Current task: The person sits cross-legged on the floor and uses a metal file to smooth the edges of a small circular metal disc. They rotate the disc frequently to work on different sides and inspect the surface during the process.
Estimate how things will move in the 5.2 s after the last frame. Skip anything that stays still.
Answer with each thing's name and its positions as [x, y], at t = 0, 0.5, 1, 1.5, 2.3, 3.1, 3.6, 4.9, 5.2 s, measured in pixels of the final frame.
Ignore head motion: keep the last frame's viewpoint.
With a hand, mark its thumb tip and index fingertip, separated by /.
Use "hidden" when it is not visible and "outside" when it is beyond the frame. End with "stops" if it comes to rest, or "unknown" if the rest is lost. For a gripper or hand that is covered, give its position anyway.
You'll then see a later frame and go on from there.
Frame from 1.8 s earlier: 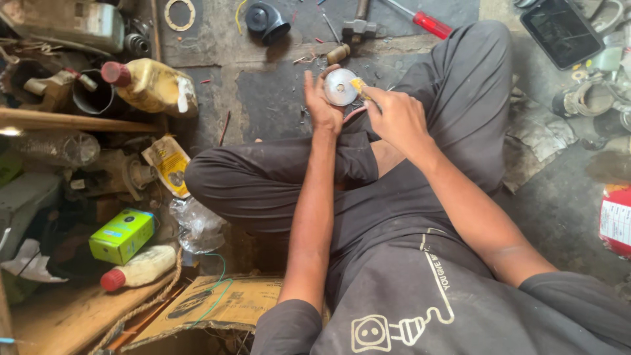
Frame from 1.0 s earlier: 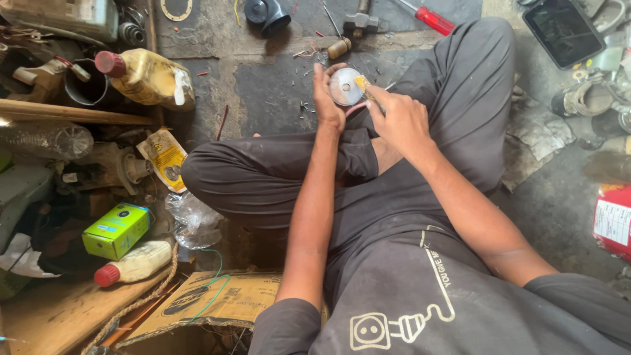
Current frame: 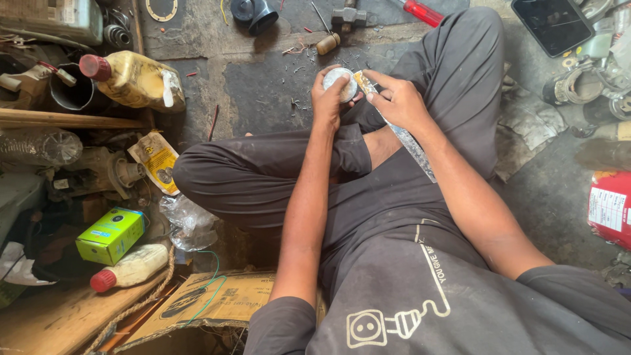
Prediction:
flat metal file with yellow tip: [398, 129] [398, 129] [397, 130] [397, 130] [393, 120] [379, 125] stops
left hand: [346, 75]/[340, 67] [344, 73]/[329, 67] [336, 68]/[334, 67] [335, 69]/[335, 69] [347, 74]/[331, 66] [345, 80]/[331, 65] [343, 72]/[326, 68] [343, 73]/[329, 71] [343, 75]/[330, 71]
right hand: [371, 98]/[366, 71] [371, 96]/[367, 72] [369, 99]/[364, 74] [368, 97]/[364, 74] [375, 88]/[374, 72] [368, 100]/[365, 100] stops

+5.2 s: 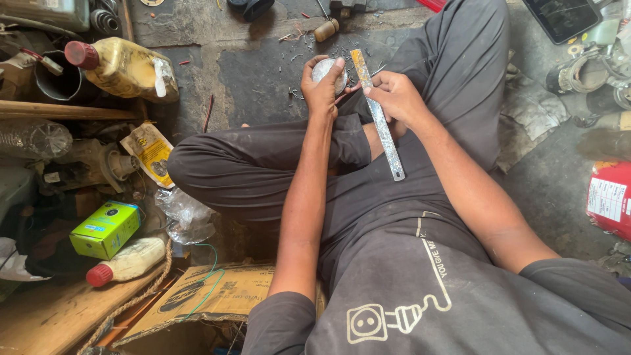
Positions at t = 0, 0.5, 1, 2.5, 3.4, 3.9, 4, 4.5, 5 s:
flat metal file with yellow tip: [378, 115] [378, 116] [377, 115] [374, 103] [375, 119] [381, 120] [379, 118] [387, 106] [382, 109]
left hand: [341, 61]/[327, 57] [341, 63]/[326, 57] [336, 65]/[322, 54] [338, 61]/[322, 52] [327, 53]/[323, 51] [320, 53]/[320, 52] [322, 53]/[322, 52] [333, 56]/[321, 53] [337, 57]/[323, 49]
right hand: [366, 89]/[365, 91] [367, 89]/[365, 91] [366, 89]/[364, 90] [375, 77]/[370, 80] [356, 93]/[352, 70] [359, 90]/[354, 68] [358, 90]/[355, 69] [372, 79]/[367, 69] [365, 84]/[362, 74]

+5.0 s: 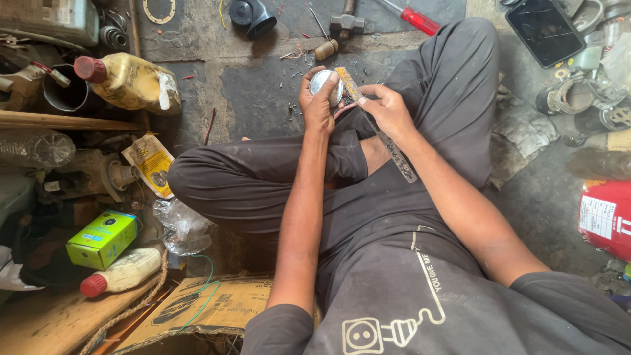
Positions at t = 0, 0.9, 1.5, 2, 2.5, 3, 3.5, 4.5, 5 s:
round silver metal disc: [325, 86] [326, 86] [325, 90] [328, 83] [335, 86] [336, 89] [328, 89] [348, 78] [329, 94]
flat metal file with yellow tip: [377, 125] [377, 126] [378, 127] [387, 140] [385, 134] [385, 137] [391, 130] [401, 161] [376, 161]
left hand: [334, 76]/[321, 67] [336, 77]/[323, 70] [334, 71]/[321, 69] [341, 79]/[321, 66] [337, 86]/[331, 72] [337, 85]/[333, 72] [328, 70]/[326, 72] [324, 72]/[338, 51] [281, 84]/[321, 69]
right hand: [361, 102]/[358, 92] [361, 102]/[359, 92] [359, 102]/[357, 93] [367, 112]/[364, 86] [364, 106]/[360, 84] [363, 110]/[357, 87] [369, 104]/[369, 81] [363, 146]/[365, 112] [333, 146]/[332, 115]

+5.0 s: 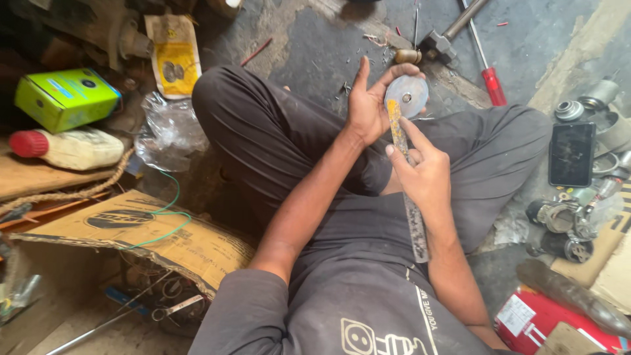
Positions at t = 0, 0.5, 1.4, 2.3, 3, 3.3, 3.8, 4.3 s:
round silver metal disc: [406, 97] [412, 91] [415, 49] [404, 17] [410, 52] [403, 59] [384, 61] [381, 56]
flat metal file with yellow tip: [408, 181] [406, 177] [436, 120] stops
left hand: [361, 59]/[414, 68] [363, 54]/[417, 62] [396, 54]/[405, 20] outside [418, 20]/[425, 39] [409, 26]/[416, 44] [384, 33]/[393, 45] [377, 32]/[388, 38]
right hand: [391, 152]/[404, 121] [392, 147]/[408, 114] [568, 103]/[616, 83] [563, 122]/[587, 91] [565, 117]/[599, 99] [482, 141]/[483, 113] [492, 173]/[500, 153] [499, 173]/[508, 165]

